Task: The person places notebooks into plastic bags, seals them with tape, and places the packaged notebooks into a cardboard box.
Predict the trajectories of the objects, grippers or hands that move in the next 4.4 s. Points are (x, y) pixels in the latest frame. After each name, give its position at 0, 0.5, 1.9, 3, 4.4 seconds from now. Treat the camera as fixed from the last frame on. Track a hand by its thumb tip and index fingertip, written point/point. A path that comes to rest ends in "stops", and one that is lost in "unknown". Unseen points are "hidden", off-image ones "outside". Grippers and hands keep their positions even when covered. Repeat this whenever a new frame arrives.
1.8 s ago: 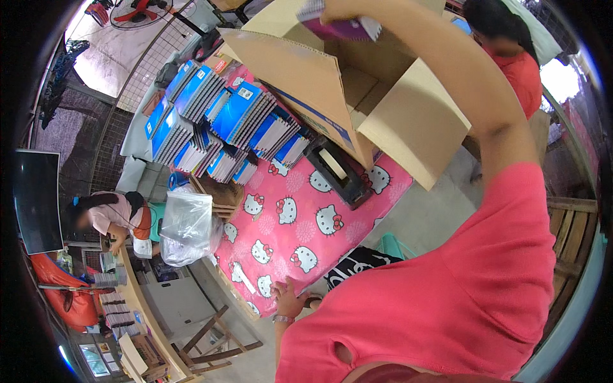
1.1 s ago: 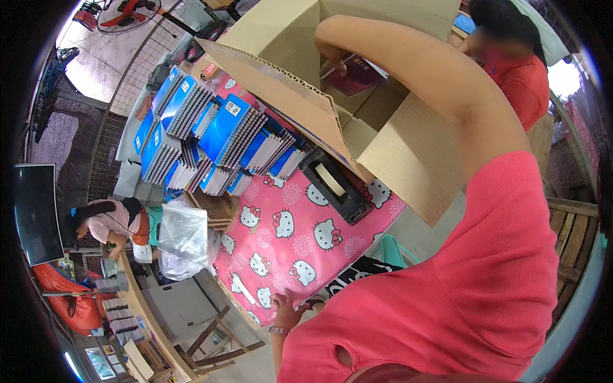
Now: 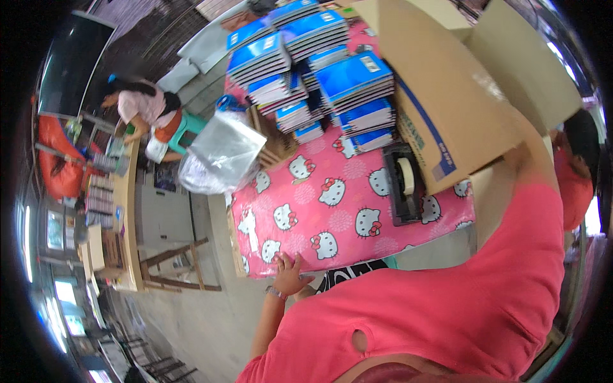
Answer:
clear plastic wrapping sheet: hidden hidden (180, 122) (278, 202) (296, 217)
stack of blue spiral notebooks: (352, 79) (352, 79) (352, 79) (352, 79) (367, 69)
left hand: (315, 279)/(296, 253) (258, 224)/(257, 221) (194, 147)/(221, 138) (210, 218)/(240, 198) (335, 248)/(324, 217)
right hand: (459, 51)/(458, 47) (566, 155)/(541, 170) (204, 105)/(198, 113) (314, 177)/(312, 178) (398, 53)/(398, 55)

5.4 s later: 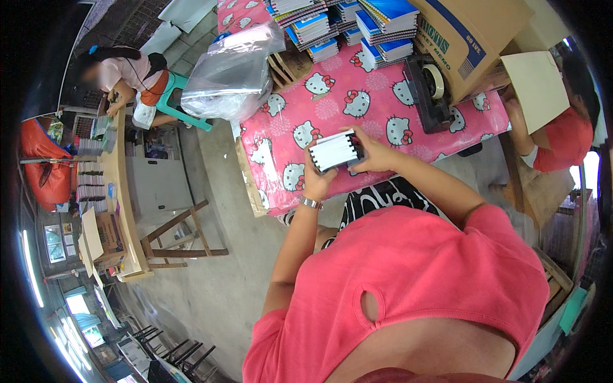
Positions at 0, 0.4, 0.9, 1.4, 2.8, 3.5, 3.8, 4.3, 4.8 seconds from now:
clear plastic wrapping sheet: (321, 134) (321, 134) (321, 134) (321, 134) (321, 134) (321, 134) (332, 147) (332, 146) (332, 132)
stack of blue spiral notebooks: (335, 152) (336, 157) (338, 158) (335, 165) (333, 146) (339, 144) stops
left hand: (336, 171)/(317, 140) (339, 176)/(317, 147) (346, 173)/(326, 155) (342, 182)/(332, 160) (299, 149)/(303, 146) (307, 168)/(304, 159) (331, 209)/(327, 191) (301, 171)/(304, 168) (358, 179)/(348, 158)
right hand: (350, 170)/(341, 132) (347, 177)/(344, 137) (346, 178)/(348, 142) (350, 180)/(335, 139) (353, 139)/(361, 152) (374, 138)/(368, 145) (379, 193)/(374, 178) (378, 145)/(375, 138) (371, 135)/(368, 126)

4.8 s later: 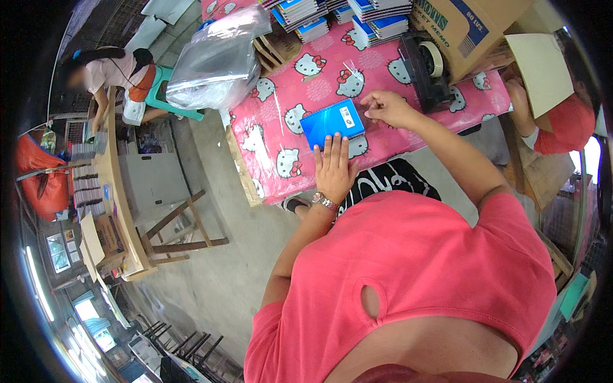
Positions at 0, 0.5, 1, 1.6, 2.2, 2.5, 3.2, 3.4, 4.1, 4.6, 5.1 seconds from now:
clear plastic wrapping sheet: (324, 115) (317, 112) (315, 104) (324, 121) (332, 123) (335, 124) (339, 115) (340, 118) (337, 121) (333, 125) (327, 132)
left hand: (355, 161)/(344, 139) (359, 157)/(344, 134) (357, 153)/(346, 131) (318, 127)/(311, 115) (328, 129)/(322, 115) (325, 126)/(323, 119) (329, 135)/(326, 134) (332, 138)/(328, 139) (331, 147)/(324, 128) (332, 146)/(327, 132) (336, 149)/(331, 132)
right hand: (367, 114)/(363, 105) (325, 117)/(324, 107) (319, 84)/(313, 75) (336, 125)/(332, 121) (352, 111)/(344, 101) (359, 152)/(356, 136) (331, 169)/(331, 134) (391, 113)/(395, 93) (448, 115)/(446, 114) (332, 131)/(340, 128) (346, 133)/(348, 119)

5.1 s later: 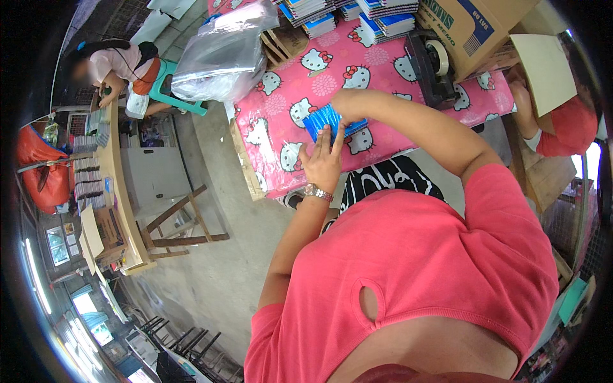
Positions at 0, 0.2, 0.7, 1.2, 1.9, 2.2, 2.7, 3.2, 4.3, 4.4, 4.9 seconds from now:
clear plastic wrapping sheet: (332, 124) (333, 120) (342, 128) (314, 127) (315, 135) (319, 129) (317, 129) (318, 130) (318, 133) (315, 135) (310, 133)
stack of blue spiral notebooks: (334, 124) (334, 120) (337, 130) (314, 130) (315, 136) (319, 130) (317, 130) (318, 131) (318, 136) (315, 137) (312, 135)
left hand: (339, 145)/(335, 128) (337, 155)/(326, 136) (327, 155)/(311, 130) (328, 152)/(287, 139) (318, 162)/(302, 136) (313, 159)/(312, 131) (331, 162)/(331, 129) (332, 162)/(332, 129) (312, 158)/(296, 119) (314, 160)/(295, 117) (312, 151)/(305, 137)
right hand: (349, 129)/(352, 115) (362, 118)/(361, 98) (333, 96)/(340, 111) (337, 171)/(343, 118) (341, 167)/(324, 141) (346, 166)/(327, 139) (449, 89)/(449, 89) (404, 110)/(404, 111) (314, 126)/(306, 117) (323, 140)/(308, 124) (321, 140)/(311, 112)

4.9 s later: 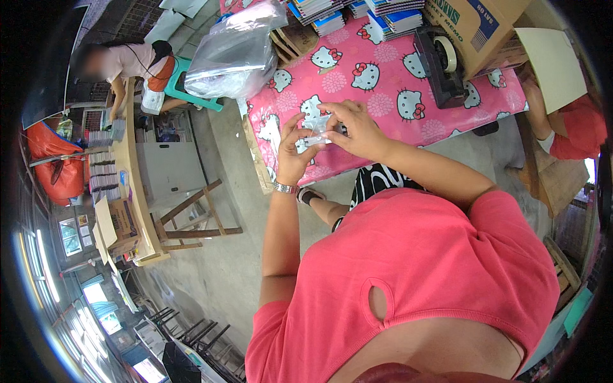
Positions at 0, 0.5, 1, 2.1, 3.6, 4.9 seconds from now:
left hand: (322, 146)/(315, 133) (314, 134)/(309, 131) (316, 133)/(315, 115) (318, 131)/(320, 114) (286, 135)/(283, 125) (323, 156)/(310, 144)
right hand: (330, 136)/(320, 108) (395, 77)/(394, 62) (463, 85)/(461, 87) (322, 120)/(333, 114) (319, 119)/(309, 103) (338, 171)/(321, 148)

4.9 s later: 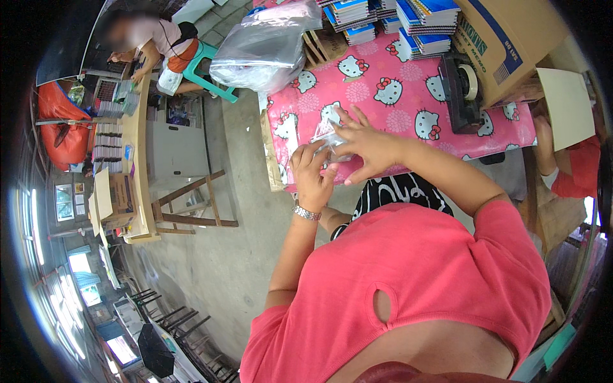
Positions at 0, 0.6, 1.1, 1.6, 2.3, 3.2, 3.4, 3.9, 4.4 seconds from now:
left hand: (339, 162)/(326, 150) (369, 171)/(352, 141) (363, 169)/(351, 142) (359, 170)/(351, 142) (338, 173)/(326, 145) (326, 146)/(324, 131) (334, 164)/(322, 135) (328, 155)/(325, 144) (324, 146)/(316, 143)
right hand: (351, 180)/(337, 154) (479, 115)/(477, 116) (481, 126)/(480, 128) (344, 133)/(349, 133) (349, 170)/(350, 153) (346, 153)/(331, 105) (346, 168)/(327, 118) (335, 151)/(331, 120) (424, 89)/(427, 73)

